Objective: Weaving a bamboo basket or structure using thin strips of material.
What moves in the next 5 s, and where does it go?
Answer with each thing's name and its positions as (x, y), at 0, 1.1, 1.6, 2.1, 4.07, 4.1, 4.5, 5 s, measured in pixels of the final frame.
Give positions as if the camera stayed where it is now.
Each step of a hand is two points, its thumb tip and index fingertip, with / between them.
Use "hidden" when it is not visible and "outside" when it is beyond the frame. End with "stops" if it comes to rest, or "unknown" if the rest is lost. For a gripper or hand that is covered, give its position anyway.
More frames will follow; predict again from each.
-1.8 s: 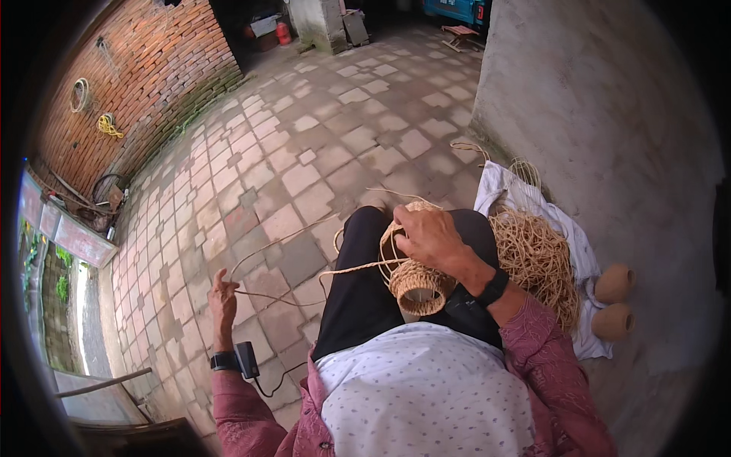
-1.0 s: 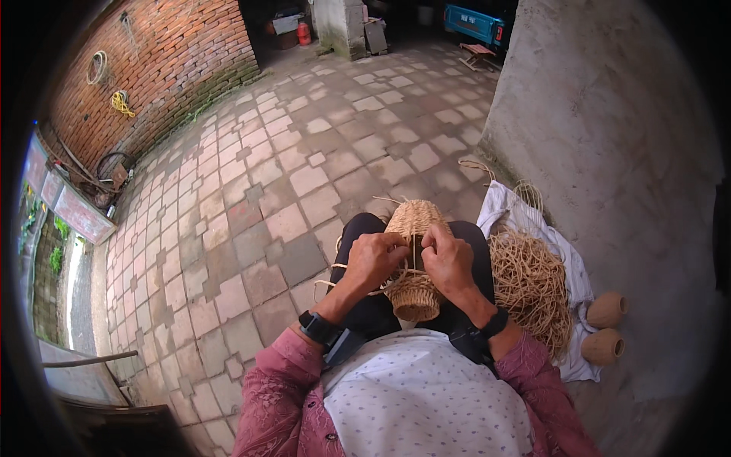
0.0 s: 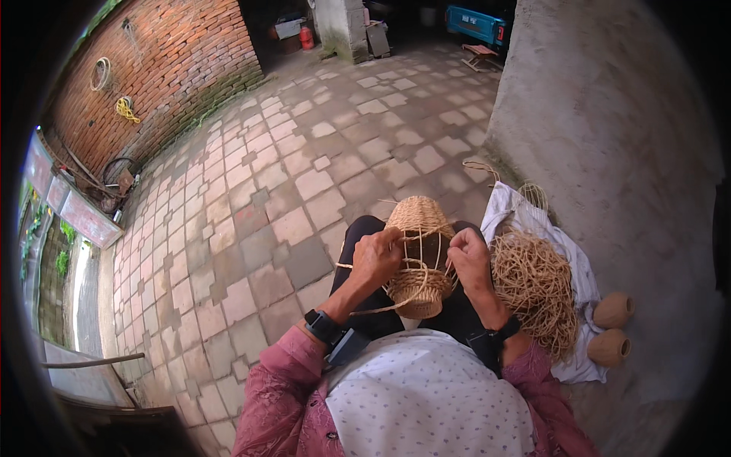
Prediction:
long twisted weaving strand: (386, 307) (309, 269) (383, 260) (331, 283) (340, 273) (341, 273) (382, 259) (368, 247)
left hand: (400, 245)/(399, 241) (178, 264)/(178, 250) (343, 259)/(340, 259) (278, 274)/(276, 264) (399, 251)/(395, 243) (400, 252)/(395, 242) (375, 261)/(383, 255) (358, 252)/(361, 254)

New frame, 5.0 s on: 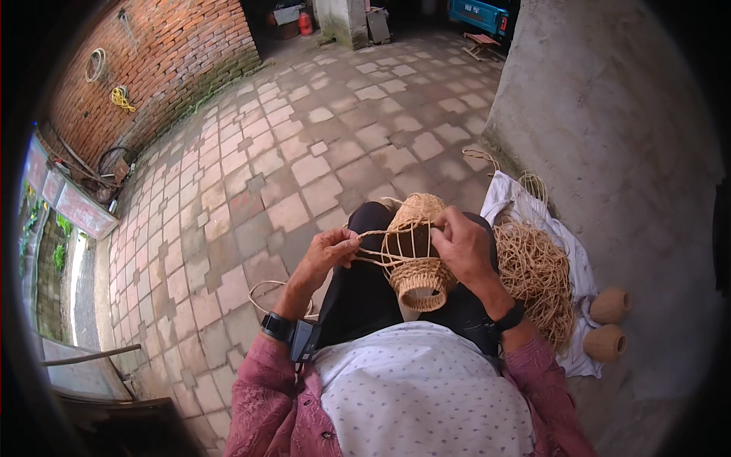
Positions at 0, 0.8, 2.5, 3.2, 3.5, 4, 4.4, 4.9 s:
long twisted weaving strand: (367, 234) (403, 235) (348, 240) (352, 214) (354, 209) (359, 209) (368, 197) (362, 206)
left hand: (357, 239)/(359, 241) (388, 243)/(386, 230) (387, 296)/(387, 293) (413, 214)/(396, 214) (409, 211)/(394, 212) (397, 222)/(403, 220) (405, 231)/(403, 216) (405, 226)/(406, 207)
right hand: (440, 229)/(447, 224) (453, 241)/(453, 238) (462, 258)/(464, 255) (452, 259)/(454, 255) (455, 251)/(458, 247) (422, 249)/(423, 240) (426, 241)/(420, 231) (422, 235)/(417, 228)

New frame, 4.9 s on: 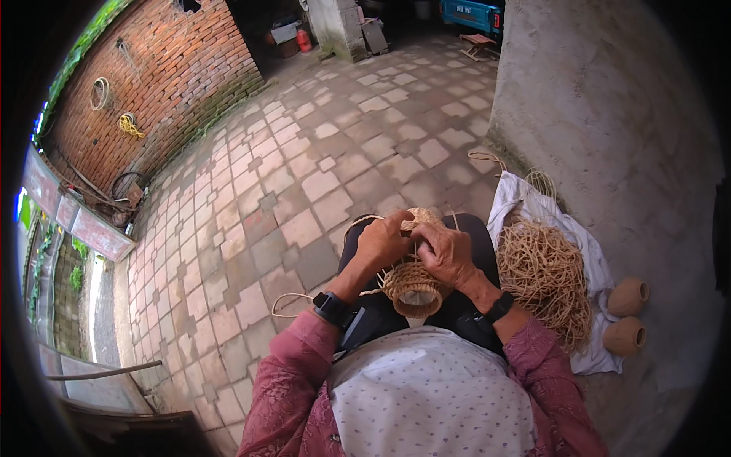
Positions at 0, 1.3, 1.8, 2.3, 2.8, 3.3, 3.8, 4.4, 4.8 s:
long twisted weaving strand: (365, 218) (385, 217) (432, 240) (376, 252) (313, 277) (355, 251) (364, 234) (383, 230) (423, 239)
left hand: (408, 235)/(409, 216) (381, 225)/(388, 231) (421, 239)/(423, 231) (360, 254)/(361, 241) (227, 273)/(232, 277) (389, 253)/(390, 253) (411, 253)/(409, 231) (380, 244)/(386, 252) (404, 248)/(403, 238)
right hand: (424, 243)/(418, 236) (442, 243)/(439, 238) (452, 254)/(452, 252) (454, 255)/(455, 251) (466, 252)/(467, 246) (416, 241)/(410, 237) (434, 239)/(431, 236) (445, 238)/(443, 236) (454, 239)/(452, 238)

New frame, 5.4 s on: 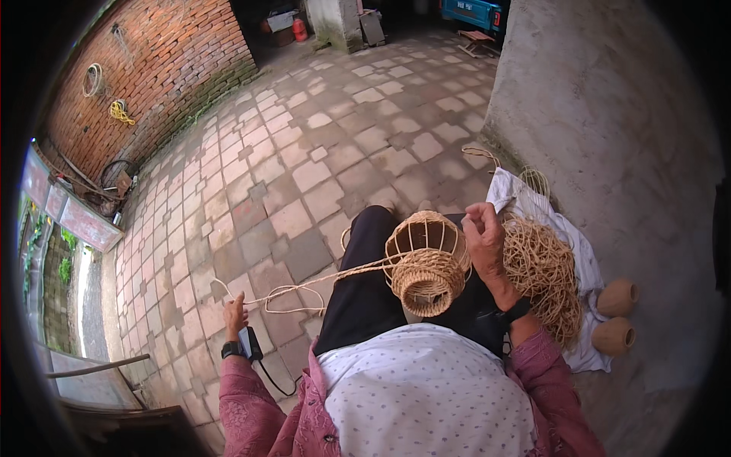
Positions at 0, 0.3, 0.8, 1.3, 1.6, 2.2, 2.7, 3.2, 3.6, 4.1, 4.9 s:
partly woven basket: (426, 263) (426, 266) (419, 258) (418, 257) (420, 256) (421, 257) (419, 261) (423, 265) (423, 244) (424, 232) (416, 259)
long twisted weaving strand: (311, 282) (351, 266) (361, 233) (365, 216) (367, 244) (404, 231) (355, 243) (318, 289) (365, 229) (357, 211) (355, 250)
left hand: (243, 296)/(241, 302) (312, 248)/(309, 242) (398, 242)/(389, 246) (394, 252)/(388, 237) (362, 257)/(362, 259) (396, 239)/(394, 233) (325, 257)/(322, 248) (265, 275)/(256, 289) (382, 252)/(377, 249) (400, 238)/(397, 230) (383, 264)/(386, 257)
right hand: (461, 220)/(461, 217) (415, 233)/(412, 231) (432, 242)/(434, 243) (432, 241)/(434, 242) (441, 235)/(443, 236) (453, 231)/(452, 235) (460, 237)/(458, 241) (424, 222)/(418, 218) (438, 216)/(435, 211) (452, 199)/(450, 195) (451, 236)/(449, 233)

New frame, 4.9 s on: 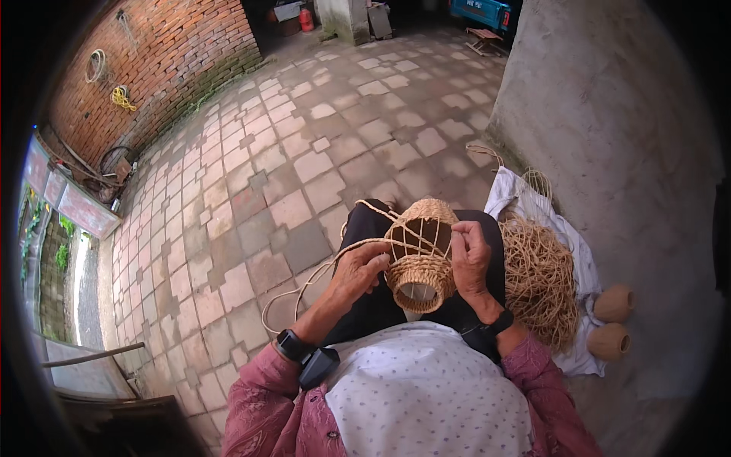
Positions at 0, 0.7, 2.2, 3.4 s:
long twisted weaving strand: (360, 242) (368, 217) (383, 240) (415, 242)
left hand: (389, 258)/(392, 251) (406, 233)/(401, 230) (369, 248)/(373, 242) (399, 240)/(399, 237)
right hand: (457, 233)/(455, 230) (451, 240)/(449, 236) (466, 247)/(461, 247) (464, 259)/(460, 258)

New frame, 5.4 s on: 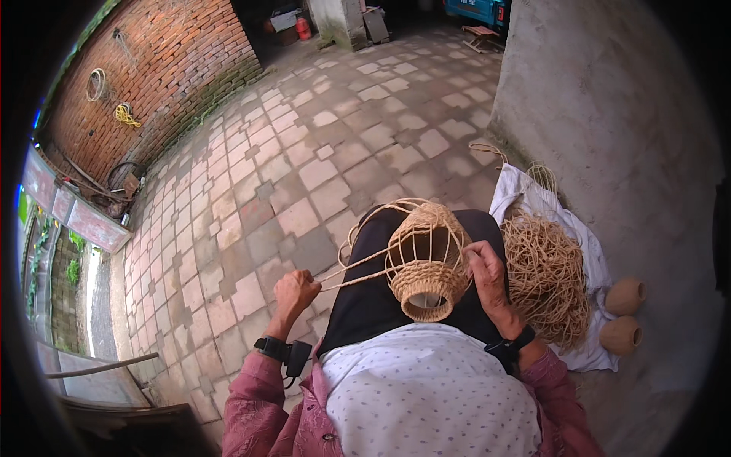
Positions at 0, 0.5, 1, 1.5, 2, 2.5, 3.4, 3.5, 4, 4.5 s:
long twisted weaving strand: (348, 267) (394, 239) (372, 252) (345, 270) (311, 267) (434, 240) (412, 215) (412, 213) (406, 212) (438, 236)
left hand: (320, 281)/(315, 280) (382, 250)/(380, 247) (347, 256)/(347, 252) (276, 282)/(273, 277) (275, 281)/(271, 285) (421, 236)/(428, 226) (434, 245)/(437, 236) (436, 241)/(441, 233) (436, 240)/(441, 221) (415, 244)/(422, 224)
right hand: (470, 254)/(465, 255) (471, 254)/(464, 255) (471, 255)/(466, 255) (472, 256)/(467, 256) (469, 255)/(466, 254) (453, 265)/(448, 253) (451, 273)/(445, 257) (448, 277)/(445, 257) (444, 284)/(437, 261) (458, 262)/(445, 251)

